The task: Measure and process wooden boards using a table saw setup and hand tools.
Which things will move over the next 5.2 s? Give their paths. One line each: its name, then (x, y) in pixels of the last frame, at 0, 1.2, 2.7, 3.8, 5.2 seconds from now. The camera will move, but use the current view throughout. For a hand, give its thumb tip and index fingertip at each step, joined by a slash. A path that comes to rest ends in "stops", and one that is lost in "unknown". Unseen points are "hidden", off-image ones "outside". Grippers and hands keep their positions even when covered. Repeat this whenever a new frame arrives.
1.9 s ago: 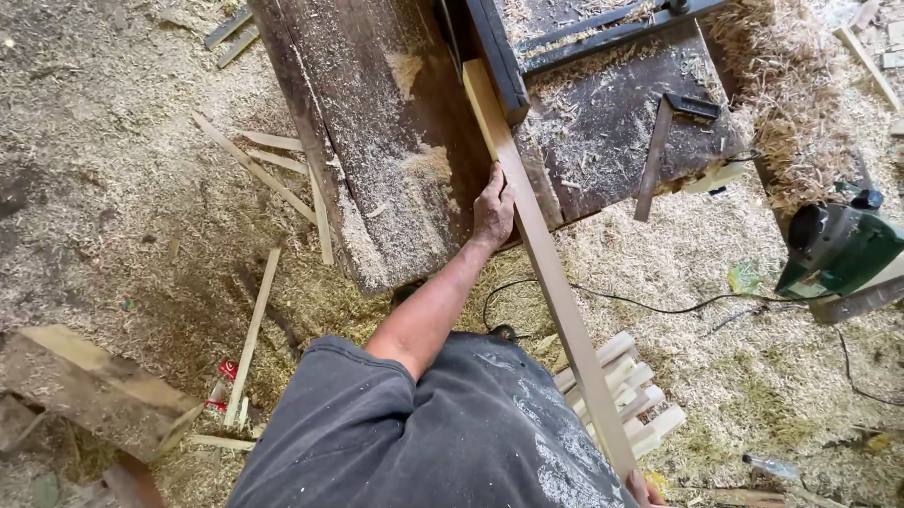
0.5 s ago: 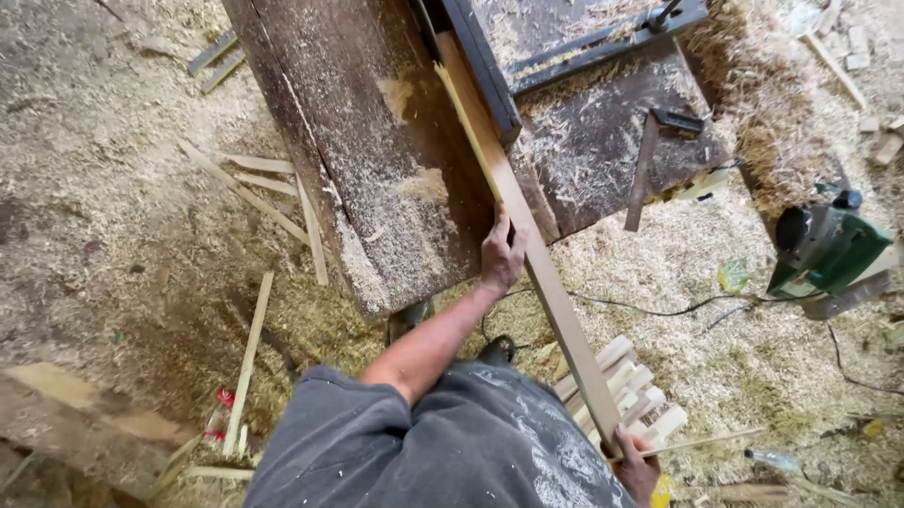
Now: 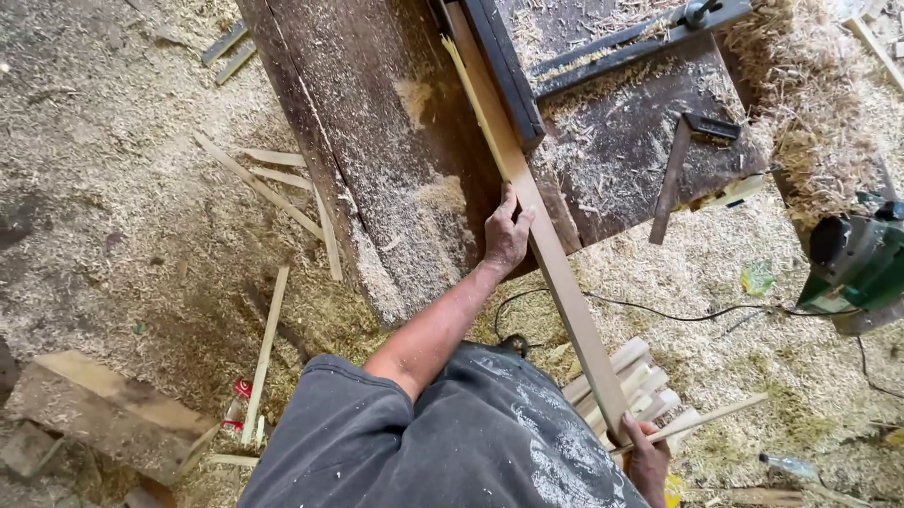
long wooden board: (534, 219) (514, 189) (464, 155) (463, 113) (472, 153)
thin wooden push stick: (689, 423) (637, 370) (554, 294) (535, 261) (577, 340)
left hand: (532, 208)/(506, 181) (530, 233)/(502, 203) (491, 207)/(451, 169) (518, 224)/(478, 183) (496, 193)/(456, 151)
right hand: (632, 416)/(627, 420) (593, 391)/(609, 380) (536, 307)/(547, 294) (527, 256)/(542, 247) (559, 363)/(570, 333)

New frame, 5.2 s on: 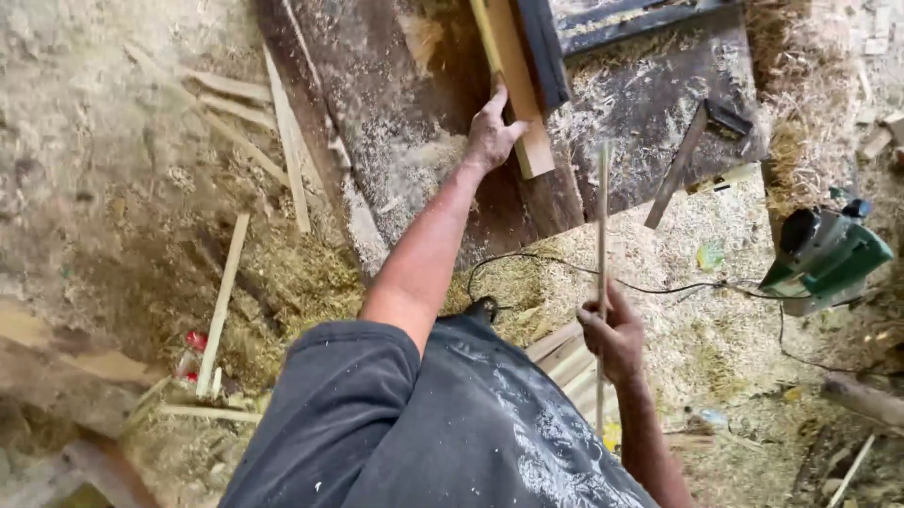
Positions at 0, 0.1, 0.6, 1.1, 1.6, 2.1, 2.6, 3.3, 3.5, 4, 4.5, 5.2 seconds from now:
long wooden board: (511, 71) (512, 75) (505, 48) (516, 9) (539, 11) (517, 4) outside outside outside hidden hidden hidden
thin wooden push stick: (602, 289) (600, 320) (590, 310) (585, 286) (602, 282) (583, 260) (556, 237) (624, 178) (667, 91) outside outside (446, 135)
left hand: (530, 123)/(493, 67) (531, 123)/(494, 71) (532, 115)/(490, 63) (542, 136)/(517, 88) (558, 125)/(537, 96) (478, 110)/(477, 87) (349, 94)/(300, 66) (345, 94)/(303, 56) (349, 90)/(310, 51) (350, 88)/(314, 51) (335, 71)/(322, 45) (306, 37)/(288, 23)
right hand: (580, 311)/(594, 283) (587, 338)/(584, 330) (583, 305)/(580, 312) (575, 300)/(574, 302) (589, 272)/(587, 280) (568, 238)/(565, 244) (531, 192)/(534, 202) (564, 77)/(560, 87) outside/(586, 15) outside outside (372, 20)/(377, 9)

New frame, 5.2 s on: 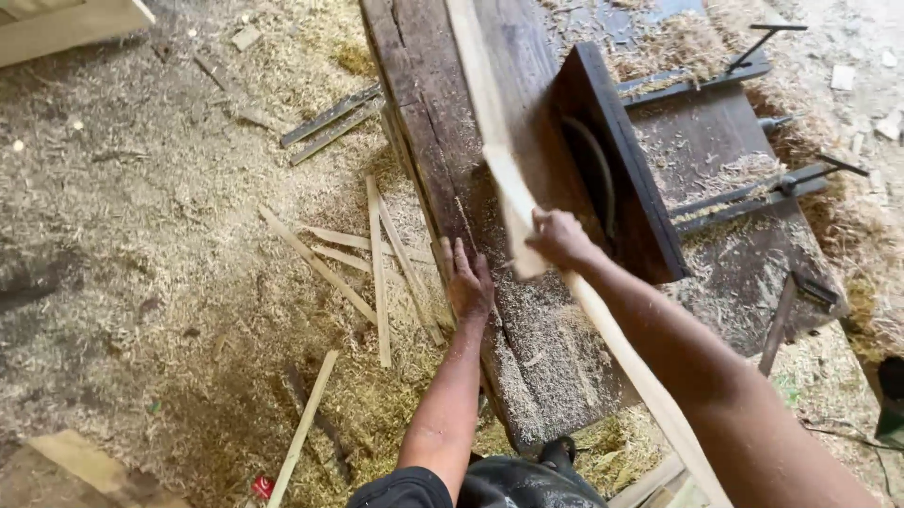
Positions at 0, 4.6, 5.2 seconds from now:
thin wooden push stick: (607, 327) hidden outside
long wooden board: hidden outside (694, 495)
left hand: (478, 250)/(455, 236) (672, 478)/(692, 435) (666, 400)/(645, 376)

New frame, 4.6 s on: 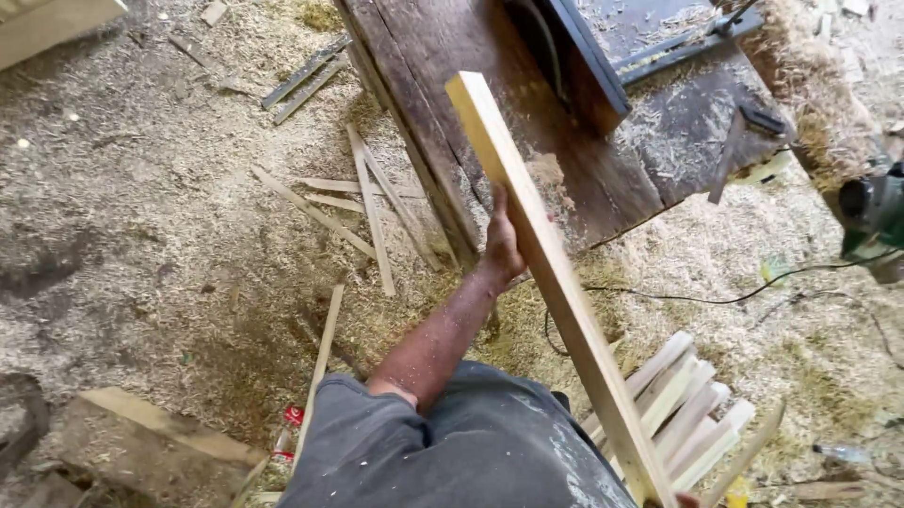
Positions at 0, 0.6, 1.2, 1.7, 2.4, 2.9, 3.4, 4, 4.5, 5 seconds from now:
thin wooden push stick: hidden (764, 455) (766, 436) (755, 415) (750, 408) (764, 400) (738, 373) (747, 345) (731, 319) (707, 320)
long wooden board: (561, 289) (575, 286) (571, 267) (565, 260) (565, 247) (573, 239) (570, 224) (566, 205) (567, 189) (568, 193)
left hand: (491, 188)/(526, 185) (542, 212)/(526, 201) (524, 174)/(507, 161) (518, 172)/(500, 156) (525, 166)/(507, 153) (532, 163)/(514, 149) (561, 198)/(538, 177) (566, 192)/(538, 175) (561, 174)/(531, 155) (565, 185)/(539, 168)

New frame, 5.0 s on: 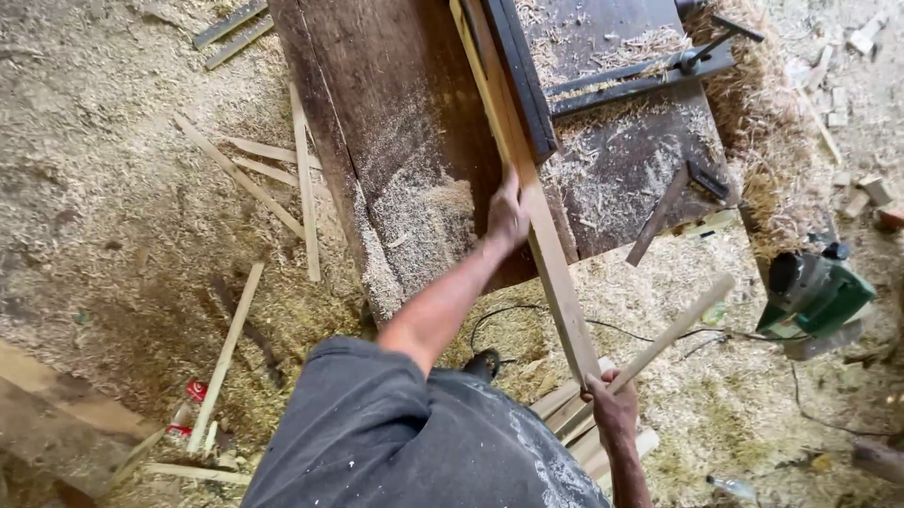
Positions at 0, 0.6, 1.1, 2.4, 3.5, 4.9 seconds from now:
thin wooden push stick: (643, 360) (649, 345) (622, 316) (589, 293) (536, 240) (571, 334)
long wooden board: (533, 195) (538, 176) (523, 157) (519, 162) (480, 122) (490, 118)
left hand: (530, 186)/(507, 159) (553, 228)/(521, 183) (536, 196)/(501, 156) (542, 241)/(507, 192) (514, 226)/(484, 186) (508, 170)/(479, 130)
right hand: (591, 378)/(600, 382) (589, 378)/(600, 378) (574, 345)/(582, 344) (554, 323)/(563, 314) (519, 259)/(515, 246) (557, 359)/(566, 316)

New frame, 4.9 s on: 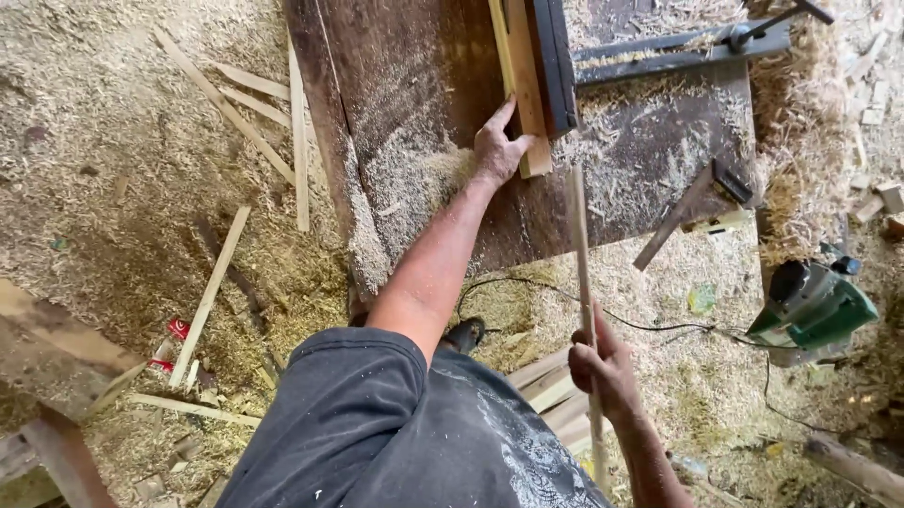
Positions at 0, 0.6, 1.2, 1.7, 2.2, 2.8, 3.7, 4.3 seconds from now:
thin wooden push stick: (589, 325) (583, 341) (562, 303) (577, 311) (580, 300) (581, 281) (696, 152) (525, 160)
long wooden board: (521, 78) (515, 88) (507, 55) (553, 67) (565, 73) (545, 47) outside hidden
left hand: (536, 139)/(507, 91) (533, 155)/(512, 118) (530, 161)/(513, 139) (552, 152)/(534, 135) (382, 108)/(356, 96) (390, 112)/(341, 80) (399, 110)/(370, 78) (384, 70)/(364, 41)
right hand: (572, 350)/(585, 304) (568, 334)/(562, 306) (555, 334)/(553, 293) (564, 313)/(564, 280) (568, 302)/(566, 267) (569, 267)/(567, 243) (634, 62)/(632, 65) (500, 156)/(516, 93)

